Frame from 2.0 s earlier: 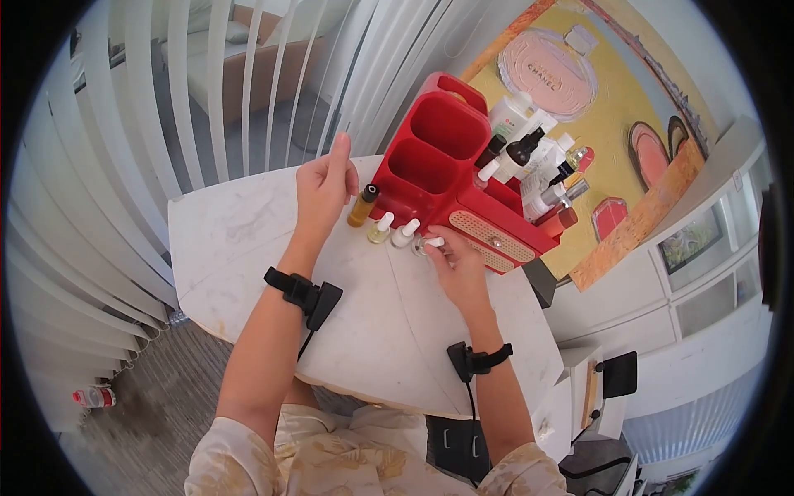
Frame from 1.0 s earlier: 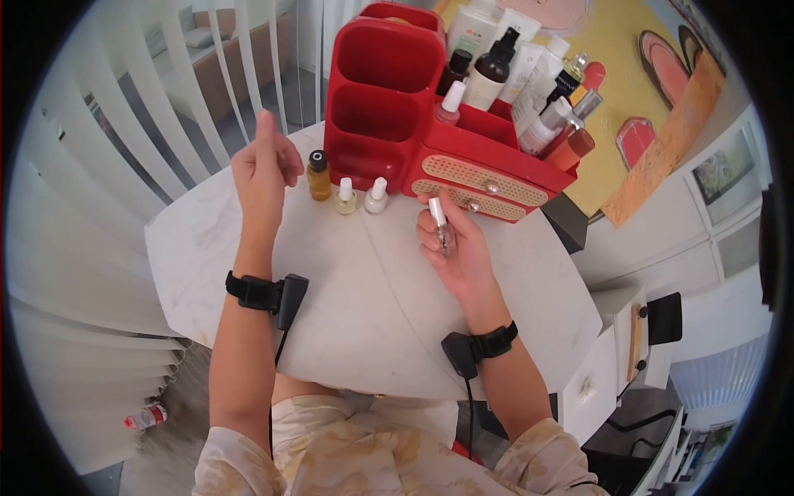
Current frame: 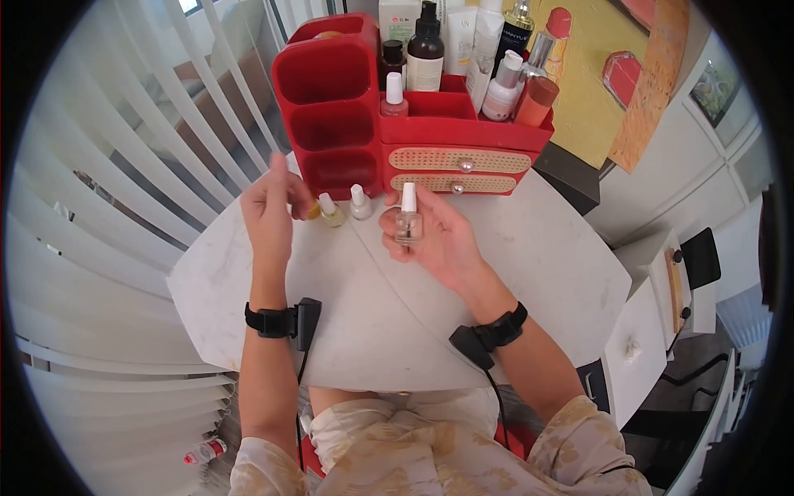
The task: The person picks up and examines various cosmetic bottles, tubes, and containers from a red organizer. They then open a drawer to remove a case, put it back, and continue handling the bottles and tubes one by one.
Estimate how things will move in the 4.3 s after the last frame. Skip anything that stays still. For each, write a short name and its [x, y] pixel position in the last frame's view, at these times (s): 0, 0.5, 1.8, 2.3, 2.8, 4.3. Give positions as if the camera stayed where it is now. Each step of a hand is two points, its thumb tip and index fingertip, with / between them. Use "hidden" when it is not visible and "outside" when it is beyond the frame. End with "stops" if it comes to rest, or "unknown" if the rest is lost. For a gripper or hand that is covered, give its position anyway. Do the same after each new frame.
clear nail polish bottle with white cap: [408, 217] [383, 213] [365, 231] [364, 239] [363, 239] [413, 103]
left hand: [277, 157]/[304, 198] [337, 173]/[353, 182] [360, 186]/[359, 196] [365, 193]/[355, 203] [357, 186]/[353, 204] [230, 161]/[268, 205]
right hand: [427, 184]/[388, 202] [398, 212]/[373, 199] [385, 224]/[361, 214] [379, 235]/[362, 222] [379, 231]/[358, 220] [416, 102]/[427, 91]

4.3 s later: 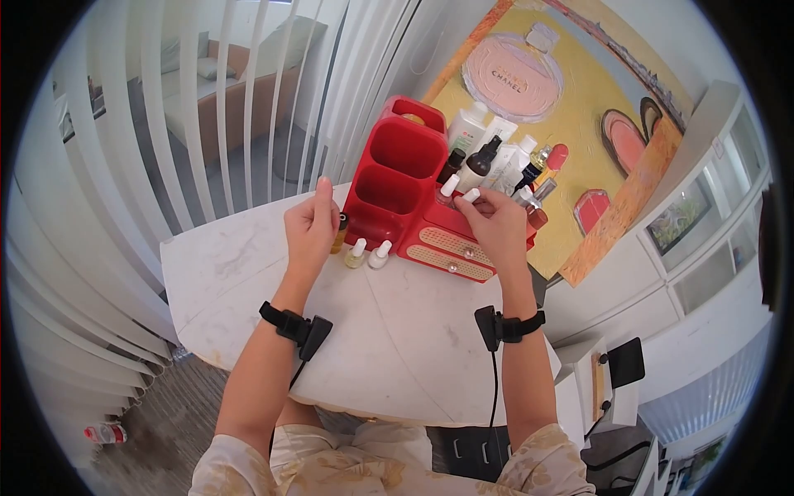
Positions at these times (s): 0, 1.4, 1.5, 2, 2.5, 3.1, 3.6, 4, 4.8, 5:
milky white nail polish bottle: [380, 255] [398, 262] [399, 264] [399, 275] stops
left hand: [325, 180]/[331, 229] [344, 185]/[348, 228] [368, 197]/[367, 227] [407, 241]/[402, 248] [400, 240]/[401, 256] [400, 236]/[404, 252] [401, 249]/[410, 260] [397, 247]/[409, 258] [408, 250]/[407, 251] [408, 248]/[398, 251]
right hand: [463, 202]/[470, 196] [408, 265]/[398, 241] [416, 263]/[399, 246] [419, 267]/[395, 262] [412, 277]/[395, 260] [421, 271]/[390, 266] stops

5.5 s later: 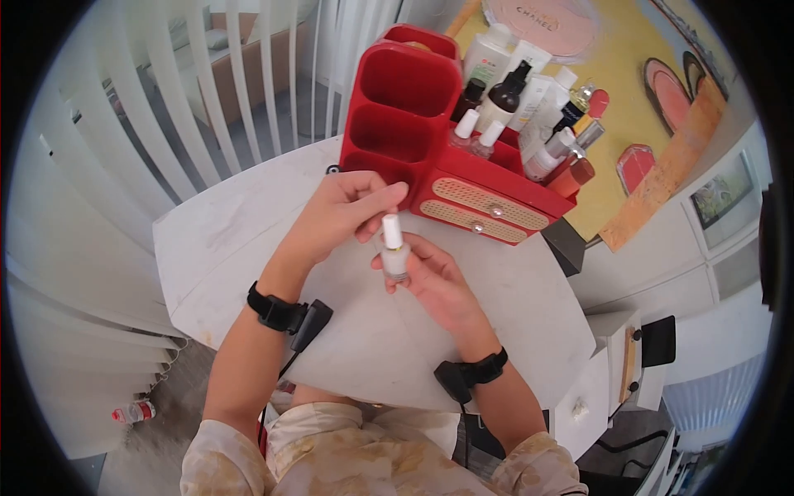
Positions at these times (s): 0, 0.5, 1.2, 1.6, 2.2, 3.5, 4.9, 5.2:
milky white nail polish bottle: [395, 250] [426, 234] [513, 152] stops
pale yellow nail polish bottle: [355, 215] [355, 215] [355, 215] [355, 215] [355, 215] [407, 230] [545, 167] [537, 165]
left hand: [401, 188]/[383, 212] [292, 127]/[318, 172] [286, 127]/[307, 168] [283, 125]/[306, 167] [282, 124]/[306, 166] [403, 190]/[404, 191] [358, 146]/[340, 196] [332, 132]/[324, 182]
right hand: [411, 255]/[385, 234] [419, 250]/[416, 215] [513, 152]/[523, 149] [510, 146]/[523, 143] [343, 248]/[344, 215] [427, 228]/[405, 213] [539, 170]/[553, 162] [535, 164]/[550, 162]

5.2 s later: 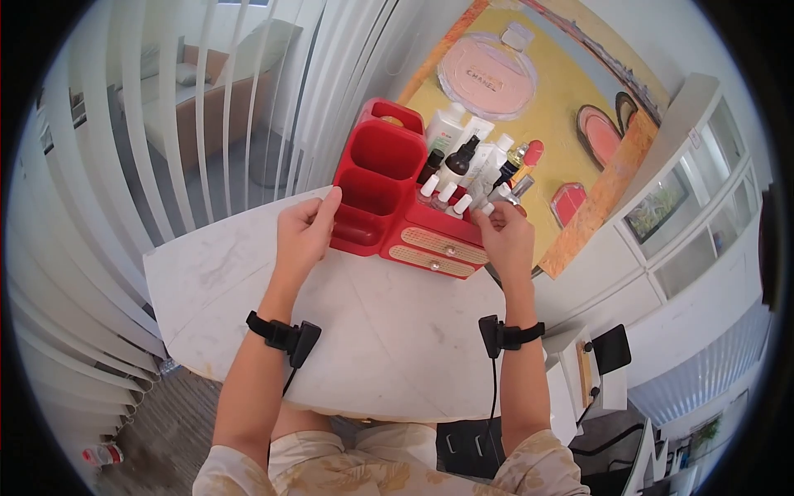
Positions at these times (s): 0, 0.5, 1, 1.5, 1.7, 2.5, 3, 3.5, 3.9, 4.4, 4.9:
amber oil bottle with black cap: [320, 236] [320, 236] [323, 239] [364, 253] [370, 254] [352, 267] [349, 276] [480, 235] [512, 220] [502, 213] [502, 215]
left hand: [335, 191]/[327, 230] [313, 183]/[313, 221] [309, 181]/[311, 219] [340, 195]/[343, 221] [364, 214]/[367, 223] [366, 216]/[350, 235] [348, 205]/[347, 245] [333, 191]/[338, 241] [328, 189]/[336, 240] stops
right hand: [480, 213]/[491, 210] [396, 248]/[404, 223] [316, 259]/[317, 236] [375, 252]/[367, 231] [391, 245]/[367, 231] [373, 269]/[351, 259] [356, 300]/[344, 271] [468, 242]/[484, 221] [505, 225]/[521, 210] [503, 223]/[523, 206] [509, 218]/[524, 200]

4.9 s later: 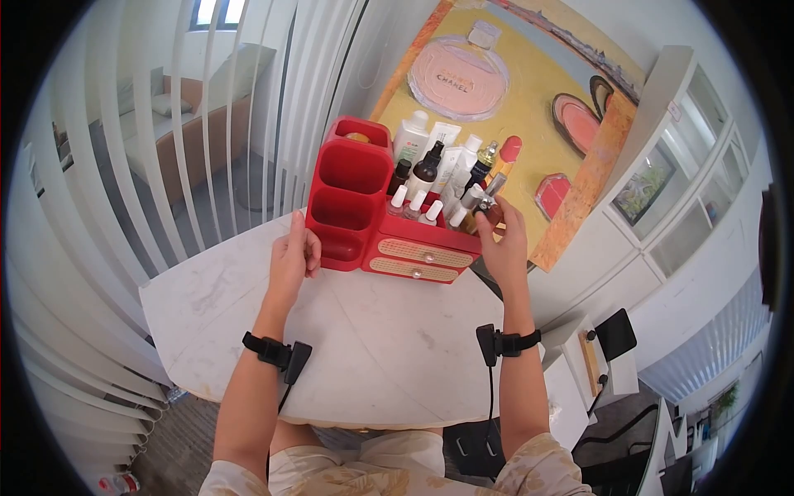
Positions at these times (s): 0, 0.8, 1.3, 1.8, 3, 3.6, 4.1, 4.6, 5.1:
red drawer with rattan front: [416, 272] [416, 272] [416, 272] [416, 272] [430, 321] stops
left hand: [294, 211]/[311, 257] [299, 212]/[314, 260] [355, 242]/[366, 270] [426, 295]/[427, 283] [438, 338]/[436, 330] [441, 285]/[440, 273] [444, 267]/[439, 260] [444, 301]/[428, 282] [442, 318]/[416, 288]
right hand: [483, 219]/[496, 199] [494, 246]/[499, 239] [479, 264]/[469, 262] [473, 265]/[463, 266] stops

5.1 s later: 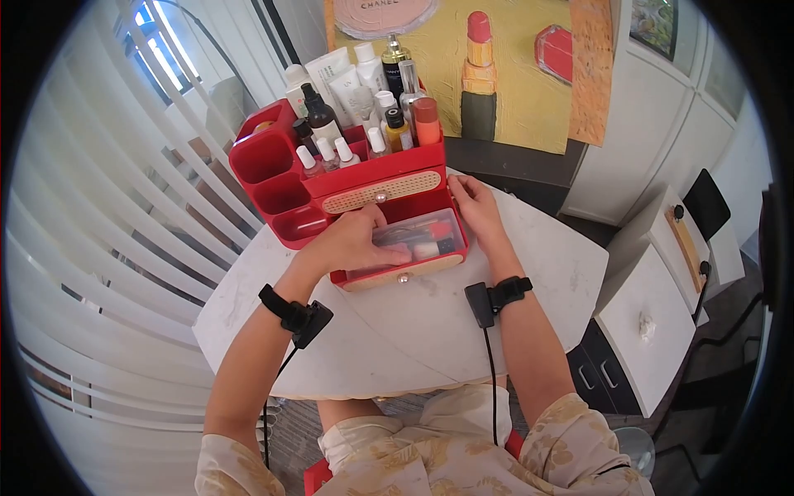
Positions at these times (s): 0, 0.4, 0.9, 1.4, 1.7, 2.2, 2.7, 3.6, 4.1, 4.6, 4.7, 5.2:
clear plastic manicure kit case: [402, 244] [403, 241] [352, 297] [366, 342] [372, 317] [368, 317] [370, 318] [358, 329] [361, 331] [364, 332] [367, 333] [372, 337]
left hand: [407, 260]/[381, 232] [402, 259]/[387, 229] [342, 286]/[344, 283] [365, 321]/[373, 289] [366, 301]/[371, 282] [356, 314]/[354, 293] [365, 346]/[359, 299] [326, 317]/[367, 328] [329, 314]/[372, 328] [332, 317]/[375, 330] [335, 319]/[374, 331] [342, 321]/[374, 336]

